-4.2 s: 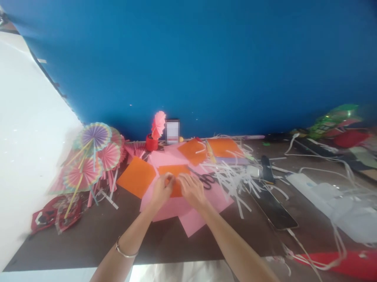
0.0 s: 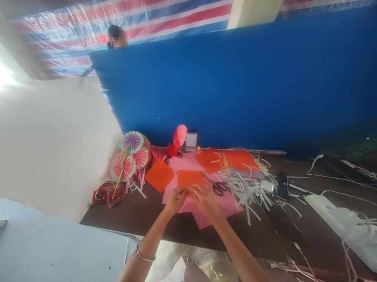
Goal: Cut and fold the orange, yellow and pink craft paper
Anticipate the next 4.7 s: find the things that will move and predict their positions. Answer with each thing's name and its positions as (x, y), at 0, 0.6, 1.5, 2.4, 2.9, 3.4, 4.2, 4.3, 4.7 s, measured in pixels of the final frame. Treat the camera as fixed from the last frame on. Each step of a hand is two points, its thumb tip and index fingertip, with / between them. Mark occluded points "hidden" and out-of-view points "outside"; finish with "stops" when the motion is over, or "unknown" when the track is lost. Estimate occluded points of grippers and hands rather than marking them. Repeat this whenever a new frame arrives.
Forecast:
orange paper square: (190, 181) (190, 181) (190, 181) (190, 181) (190, 181) (190, 181) (187, 186) (187, 187) (190, 196)
narrow pink paper strip: (187, 190) (188, 192) (188, 192) (179, 182) (170, 184) (191, 194) (203, 190) (204, 190) (211, 188)
white tape backing strip: hidden hidden hidden (203, 183) (213, 184) stops
left hand: (188, 190)/(191, 194) (187, 192)/(191, 195) (186, 194)/(190, 196) (172, 182)/(174, 184) (168, 181)/(171, 182) (188, 192)/(192, 196) (179, 181)/(176, 180) (179, 181)/(176, 179) (183, 179)/(182, 181)
right hand: (192, 190)/(187, 190) (193, 192)/(187, 193) (192, 192)/(187, 193) (217, 184)/(215, 186) (228, 187)/(226, 186) (199, 195)/(196, 195) (220, 181)/(221, 180) (221, 181)/(221, 181) (210, 187)/(211, 193)

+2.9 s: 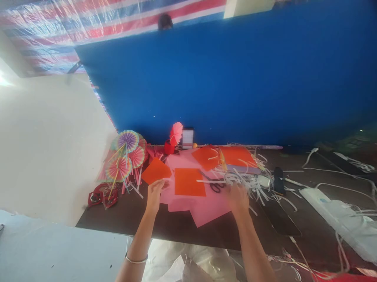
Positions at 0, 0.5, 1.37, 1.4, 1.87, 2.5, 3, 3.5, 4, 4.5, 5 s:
orange paper square: (190, 182) (190, 182) (185, 184) (184, 185) (187, 194) (187, 200) stops
narrow pink paper strip: (167, 183) (187, 193) (200, 188) (201, 188) (207, 186) (186, 179) (182, 179) stops
left hand: (164, 181)/(168, 181) (185, 191)/(189, 195) (176, 180)/(173, 178) (176, 180)/(173, 178) (180, 177)/(179, 180) (178, 178)/(183, 177) (178, 179)/(183, 180) unknown
right hand: (225, 184)/(223, 183) (195, 193)/(192, 194) (217, 178)/(218, 177) (218, 178)/(218, 178) (207, 185)/(208, 191) (181, 178)/(186, 183) (179, 177)/(184, 181) (178, 179)/(183, 182) (179, 179)/(184, 182) (180, 179)/(184, 183) (182, 178)/(182, 180)

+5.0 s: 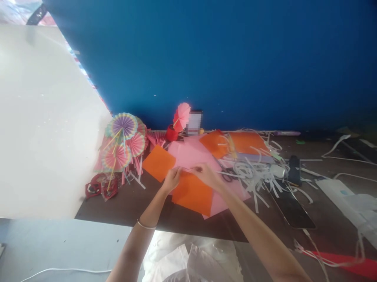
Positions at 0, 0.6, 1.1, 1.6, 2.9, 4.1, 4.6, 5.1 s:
narrow pink paper strip: (188, 169) (187, 170) (189, 170) (189, 169) (190, 167) (194, 170) stops
left hand: (182, 167)/(187, 173) (184, 168)/(188, 171) (183, 167)/(186, 169) (183, 167)/(185, 169) (180, 168)/(179, 161) (193, 181)/(190, 167) (192, 180)/(191, 167) (193, 181)/(194, 169)
right hand: (189, 169)/(189, 171) (190, 168)/(190, 172) (192, 171)/(192, 171) (192, 170)/(193, 175) (196, 168)/(198, 169) (196, 171)/(201, 171) (197, 173)/(203, 171) unknown

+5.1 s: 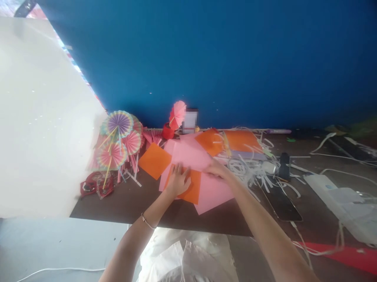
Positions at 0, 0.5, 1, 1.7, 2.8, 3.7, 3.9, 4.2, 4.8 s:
narrow pink paper strip: hidden hidden hidden hidden (177, 161) (191, 172) (191, 172) (192, 171) (193, 167)
left hand: (188, 178)/(190, 167) (188, 178)/(189, 167) (169, 166)/(169, 165) (174, 169)/(173, 168) (173, 156)/(173, 155) (181, 167)/(182, 169) (181, 169)/(182, 170) (184, 171)/(182, 173) (184, 173)/(186, 175)

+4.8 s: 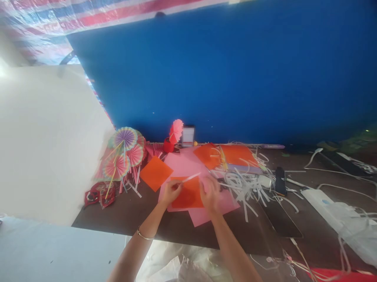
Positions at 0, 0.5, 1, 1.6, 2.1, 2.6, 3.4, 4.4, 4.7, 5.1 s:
narrow pink paper strip: (190, 179) (192, 179) (192, 179) (193, 178) (193, 178) (193, 178) (182, 182) (173, 183) (174, 180) (187, 190)
white tape backing strip: hidden hidden hidden hidden hidden hidden (193, 181) (217, 182) stops
left hand: (182, 184)/(183, 186) (184, 189)/(188, 188) (185, 190)/(189, 190) (185, 191)/(188, 191) (184, 191)/(188, 191) (184, 191)/(188, 191) (180, 184)/(181, 186) (165, 178)/(165, 180) (169, 178)/(170, 182) (187, 186)/(189, 189)
right hand: (200, 183)/(201, 177) (189, 189)/(184, 185) (189, 189)/(185, 187) (189, 188)/(185, 187) (189, 188)/(186, 188) (189, 189)/(186, 188) (200, 181)/(198, 181) (224, 180)/(244, 176) (215, 180)/(222, 172) (189, 191)/(189, 183)

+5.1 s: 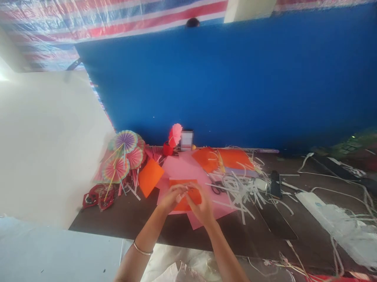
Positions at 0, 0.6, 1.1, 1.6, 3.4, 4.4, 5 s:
narrow pink paper strip: (186, 192) (218, 220) (233, 230) (246, 243) (220, 214) (184, 176) (183, 176)
left hand: (185, 188)/(188, 191) (196, 192)/(198, 190) (198, 202)/(198, 195) (201, 200)/(203, 194) unknown
right hand: (188, 193)/(188, 185) (213, 195)/(214, 193) (227, 205)/(229, 204) (238, 213)/(239, 212) (205, 189)/(207, 192) (180, 175)/(180, 177) (179, 175)/(180, 177)

